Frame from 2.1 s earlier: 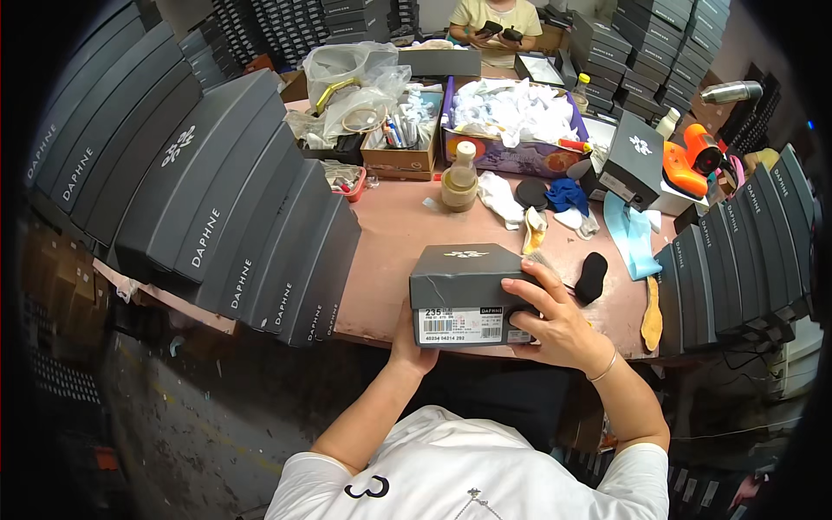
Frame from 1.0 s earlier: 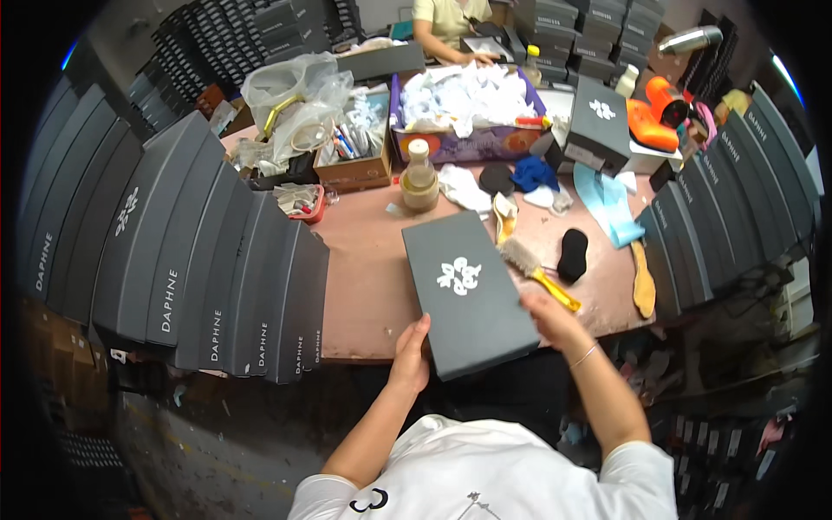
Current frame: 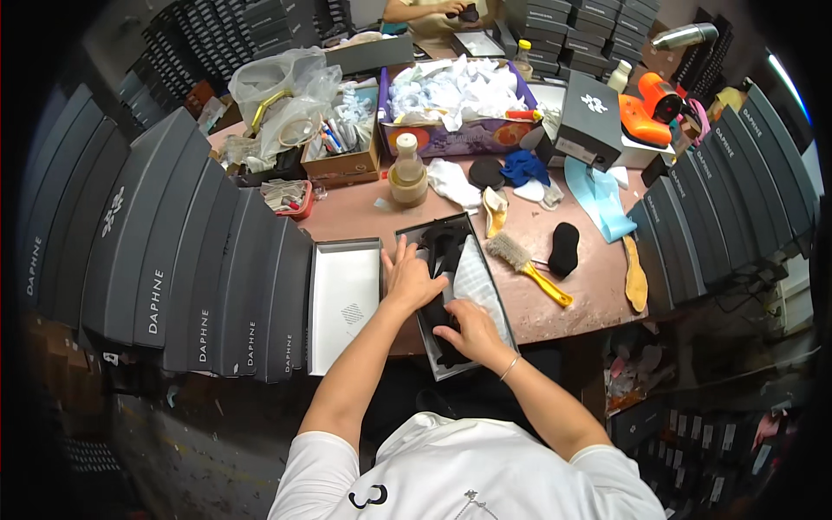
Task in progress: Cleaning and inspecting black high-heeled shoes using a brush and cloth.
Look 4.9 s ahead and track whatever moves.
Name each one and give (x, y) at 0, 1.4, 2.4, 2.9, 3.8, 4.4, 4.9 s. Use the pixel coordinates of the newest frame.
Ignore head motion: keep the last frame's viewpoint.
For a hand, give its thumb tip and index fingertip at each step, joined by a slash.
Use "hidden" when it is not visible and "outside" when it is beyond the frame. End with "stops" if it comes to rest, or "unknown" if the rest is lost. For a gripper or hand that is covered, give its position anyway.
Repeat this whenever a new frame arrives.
black high-heeled shoe: (442, 279) (358, 319) (332, 285) (341, 284) stops
black high-heeled shoe: hidden (456, 312) (456, 312) (446, 282) (380, 239) (352, 270) (349, 269)
translucent ribbed foam sheet: (478, 286) (480, 300) (478, 275) (479, 282) (370, 315) (399, 296) (457, 269)
white tissue paper sheet: hidden (426, 273) (426, 273) (426, 273) (426, 273) (462, 277) (556, 181)
left hand: (440, 279)/(421, 272) (327, 319)/(384, 319) (347, 293)/(335, 276) (454, 274)/(446, 287) (368, 247)/(355, 245) (349, 273)/(341, 290) (353, 264)/(338, 283)
right hand: (437, 332)/(448, 307) (438, 285)/(433, 270) (478, 312)/(465, 291) (494, 296)/(494, 278) (370, 389)/(350, 372) (498, 279)/(498, 266) (592, 193)/(588, 184)

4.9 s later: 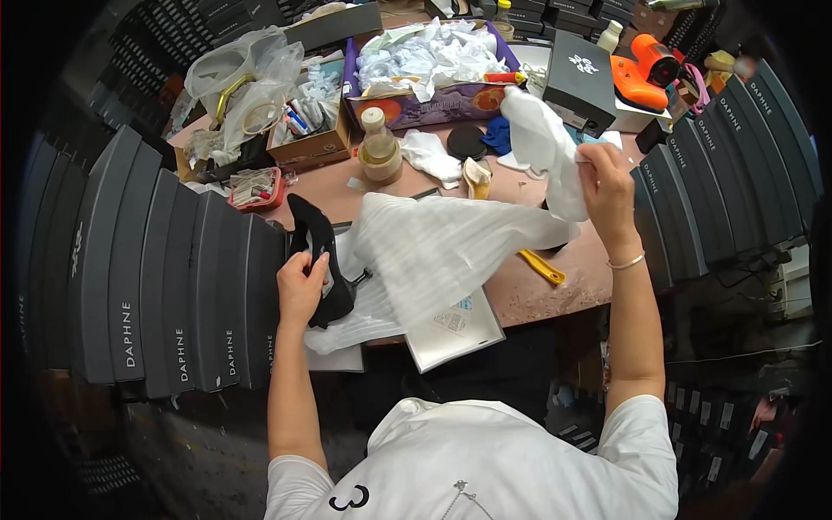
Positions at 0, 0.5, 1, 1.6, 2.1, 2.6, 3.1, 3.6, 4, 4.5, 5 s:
black high-heeled shoe: (321, 260) (338, 261) (338, 261) (338, 261) (338, 261) (341, 253) (283, 157) (325, 164) (339, 219) stops
translucent ribbed foam sheet: (435, 253) (407, 243) (314, 256) (308, 269) (427, 249) (444, 262) (438, 238) (441, 248) (463, 256) (437, 300) (466, 279)
white tissue paper sheet: (543, 149) (569, 196) stops
white paper tags: (452, 316) (452, 316) (440, 304) (404, 264) (535, 251) (503, 241) (555, 209) (551, 244) (561, 244) (552, 242) (479, 195)
crumpled white paper wad: hidden (332, 244) (332, 244) (332, 244) (332, 244) (332, 244) (273, 144) (323, 145) (329, 233) stops
left hand: (326, 255)/(312, 276) (423, 264)/(411, 229) (291, 273)/(302, 261) (288, 288)/(300, 275) (477, 313)/(467, 274) (377, 281)/(374, 268) (295, 189)/(299, 178) (319, 230)/(319, 222) (368, 293)/(386, 266) (455, 323)/(438, 280) (465, 324)/(448, 270)
right hand: (585, 163)/(581, 153) (464, 245)/(463, 202) (455, 325)/(444, 290) (414, 272)/(414, 258) (550, 236)/(547, 220) (490, 246)/(492, 239) (555, 226)/(560, 214) (560, 252)/(559, 238) (569, 253)/(569, 238) (560, 251)/(558, 239) (475, 205)/(475, 193)

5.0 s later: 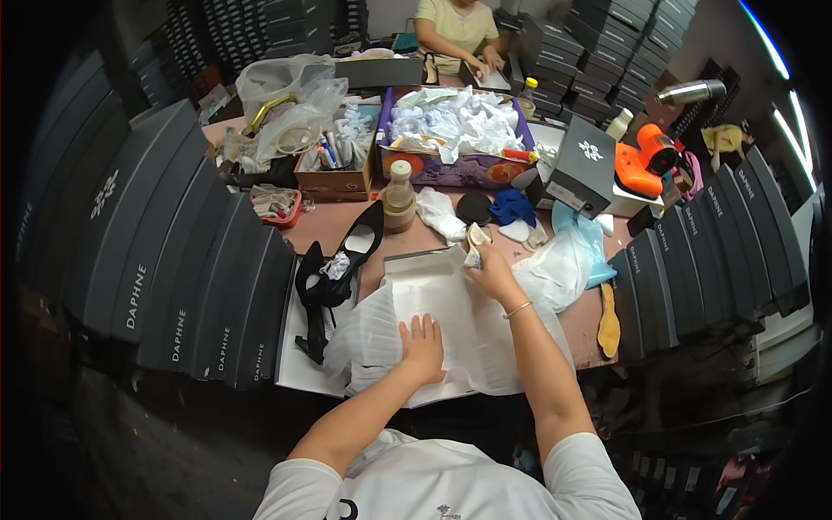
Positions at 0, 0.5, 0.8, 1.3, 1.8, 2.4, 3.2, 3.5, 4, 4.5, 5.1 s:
black high-heeled shoe: (348, 255) (348, 255) (348, 255) (348, 255) (348, 255) (348, 255) (343, 240) (385, 297) (381, 335) (424, 322) (398, 372)
translucent ribbed foam sheet: (449, 331) (450, 328) (440, 329) (429, 333) (429, 353) (452, 337) stops
white paper tags: (473, 257) (417, 361) (417, 361) (417, 361) (417, 361) (417, 361) (417, 361) (417, 361) (417, 361) hidden hidden
small bag of heel tips: hidden hidden hidden (474, 279) (443, 247) (428, 310) stops
crumpled white paper wad: (338, 265) (338, 265) (338, 265) (338, 265) (338, 265) (338, 265) (334, 248) (374, 301) (429, 350) stops
white foam toe insert: (515, 230) (515, 230) (515, 230) (515, 230) (515, 230) (515, 230) (515, 230) (515, 230) (515, 230) (494, 260) (464, 330)
left hand: (442, 373)/(433, 322) (438, 362)/(421, 318) (405, 343)/(394, 327) (423, 354)/(415, 306) (436, 387)/(434, 348) (337, 286)/(331, 267) (330, 223)/(333, 209) (363, 256)/(386, 271) (345, 303)/(395, 314) (388, 290)/(426, 298) (398, 360)/(406, 365)
right hand: (468, 266)/(470, 255) (460, 323)/(473, 282) (473, 349)/(475, 328) (476, 293)/(477, 292) (449, 259)/(445, 247) (482, 332)/(481, 316) (414, 320)/(417, 289) (379, 322)/(380, 292) (502, 255)/(500, 239) (498, 265)/(501, 258) (469, 363)/(464, 330)

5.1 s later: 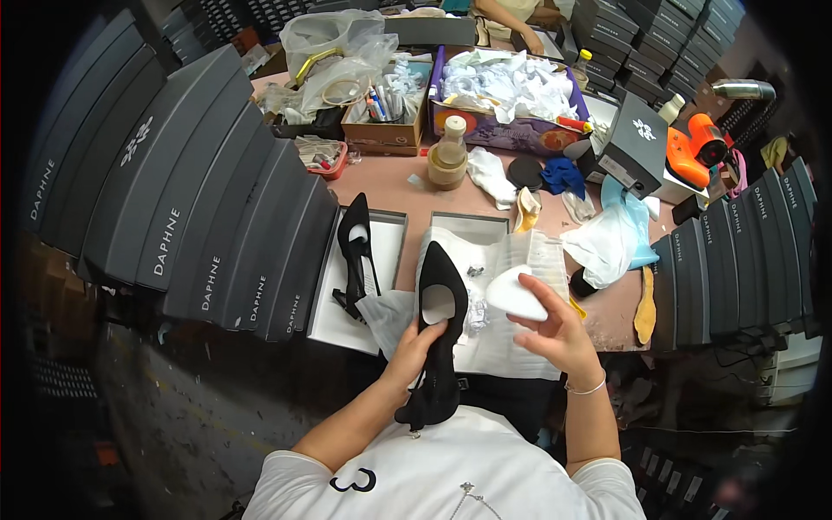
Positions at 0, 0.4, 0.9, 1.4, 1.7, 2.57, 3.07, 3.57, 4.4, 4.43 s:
black high-heeled shoe: (356, 255) (356, 255) (356, 255) (356, 255) (356, 255) (356, 255) (354, 258) (320, 248) (447, 284) (438, 288)
black high-heeled shoe: (438, 331) (451, 330) (444, 337) (422, 312) (432, 312) (459, 315) (460, 261) stops
crumpled white paper wad: (477, 313) (476, 307) (475, 299) (474, 292) (438, 293) hidden hidden hidden hidden hidden
white foam toe insert: (516, 294) (443, 304) hidden hidden hidden hidden hidden hidden hidden hidden
white foam toe insert: hidden hidden hidden hidden hidden hidden hidden hidden (458, 253) (443, 277)
left hand: (441, 319)/(448, 325) (450, 333)/(445, 302) (444, 351)/(434, 322) (392, 303)/(420, 308) (406, 303)/(431, 304) (454, 318)/(451, 306) (356, 265)/(336, 253) (291, 249)/(341, 265) (398, 271)/(441, 267) (393, 276)/(437, 272)
right hand: (517, 330)/(516, 294) (463, 320)/(460, 308) (436, 310)/(418, 254) (457, 299)/(458, 274) (433, 301)/(444, 287) (449, 288)/(460, 234) (571, 179)/(573, 165) (565, 147)/(587, 146) (449, 304)/(446, 292) (444, 315)/(442, 301)

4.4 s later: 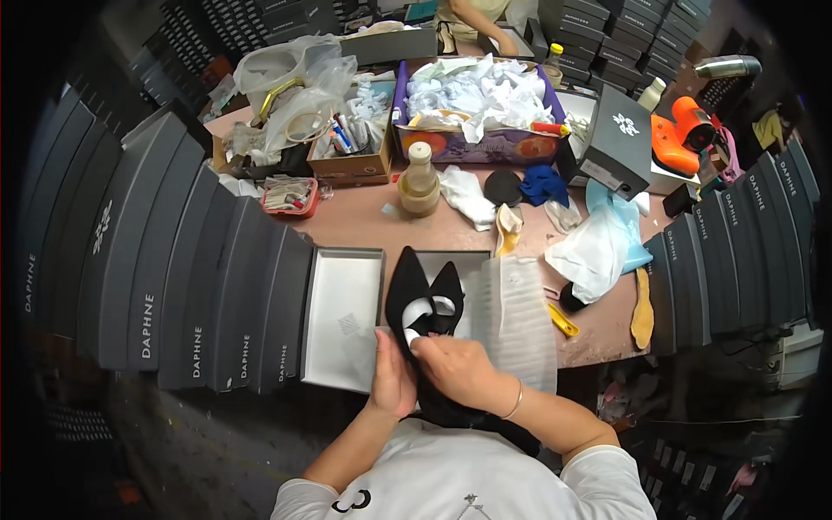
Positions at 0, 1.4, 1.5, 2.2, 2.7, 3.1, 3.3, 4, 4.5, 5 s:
black high-heeled shoe: (419, 331) (435, 321) (435, 320) (428, 314) (429, 311) (346, 303) (357, 310) (368, 287) (389, 304) (433, 366)
white foam toe insert: (415, 335) (438, 304) (438, 304) (431, 298) (428, 290) (342, 280) (353, 288) (367, 267) (384, 277) hidden
long crumpled white tissue: hidden (480, 128) (480, 128) (480, 128) (487, 94) (469, 142) (500, 88) (485, 105) stops
crumpled white paper wad: hidden hidden hidden hidden hidden hidden hidden hidden (442, 249) (424, 337)
left hand: (372, 325)/(418, 312) (410, 316)/(452, 326) (413, 318)/(456, 329) (409, 310)/(453, 319) (399, 305)/(454, 317) (323, 289)/(365, 300) (331, 301)/(374, 309) (340, 279)/(394, 294) (351, 288)/(408, 292) (401, 352)/(447, 343)
right hand: (428, 358)/(423, 347) (472, 106)/(463, 103) (469, 99)/(461, 98) (474, 143)/(463, 116) (545, 85)/(544, 79) (533, 147)/(530, 137) (546, 76)/(541, 71) (464, 178)/(469, 172) (458, 236)/(459, 221) (434, 357)/(427, 342)

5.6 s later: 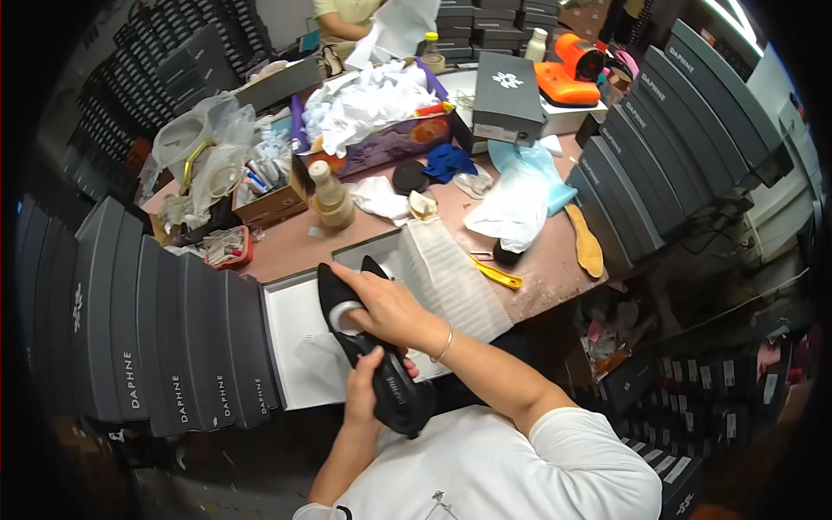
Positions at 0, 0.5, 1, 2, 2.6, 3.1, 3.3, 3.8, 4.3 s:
black high-heeled shoe: (369, 348) (339, 333) (337, 313) (336, 348) (335, 343) (336, 350) (339, 338) (322, 353) (315, 352)
yellow-handled brush: (494, 274) (441, 325) (368, 388) (350, 338) (367, 272) (370, 239) (362, 431) (325, 318) (338, 319)
left hand: (375, 346)/(400, 348) (328, 308)/(367, 306) (339, 301)/(358, 309) (335, 383)/(308, 339) (323, 374)/(294, 335) (296, 354)/(324, 345) (303, 349)/(331, 343) (289, 377)/(311, 354) (330, 413)/(292, 366)
right hand: (354, 313)/(339, 264) (475, 264)/(480, 261) (442, 375)/(397, 373) (433, 239)/(415, 225) (355, 280)/(353, 292) (386, 258)/(386, 217) (391, 337)/(360, 321) (383, 292)/(353, 283) (396, 305)/(369, 287)

